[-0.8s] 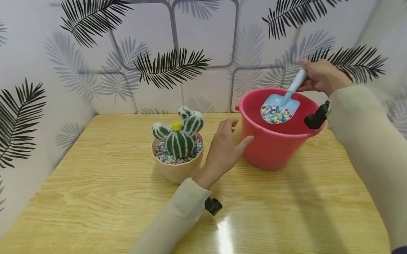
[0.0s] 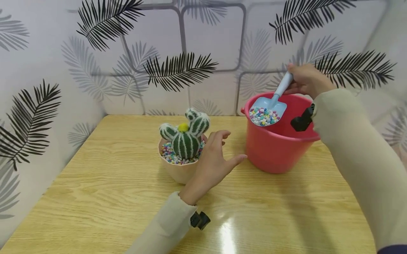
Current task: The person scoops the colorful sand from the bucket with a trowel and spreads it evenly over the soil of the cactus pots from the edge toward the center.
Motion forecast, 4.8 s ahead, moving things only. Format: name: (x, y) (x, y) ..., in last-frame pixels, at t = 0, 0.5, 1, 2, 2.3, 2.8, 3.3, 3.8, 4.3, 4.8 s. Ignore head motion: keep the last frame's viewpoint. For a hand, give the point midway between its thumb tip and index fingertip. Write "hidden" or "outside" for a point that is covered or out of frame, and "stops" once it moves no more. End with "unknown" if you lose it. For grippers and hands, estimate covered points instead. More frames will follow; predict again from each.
light blue trowel: (273, 103) (258, 104) (245, 105) (226, 115) (225, 117) stops
left hand: (236, 142) (222, 152) (209, 158) (181, 158) (174, 154) (172, 147) (174, 150) (181, 149) (177, 148) (176, 146)
right hand: (280, 73) (264, 75) (251, 77) (233, 87) stops

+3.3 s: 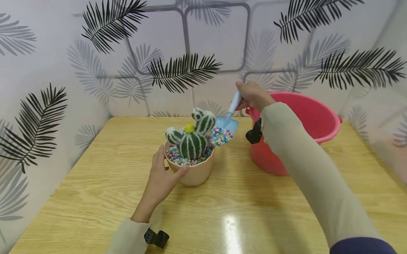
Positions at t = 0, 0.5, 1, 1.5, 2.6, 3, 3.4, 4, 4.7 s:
light blue trowel: (228, 119) (228, 119) (227, 118) (227, 119) (221, 117) (218, 116) (218, 113) (218, 112) (235, 104)
left hand: (178, 151) (185, 151) (181, 149) (180, 147) (187, 150) (184, 151) stops
right hand: (235, 90) (236, 90) (235, 90) (236, 90) (232, 87) (227, 85) (223, 80) (222, 77) (244, 69)

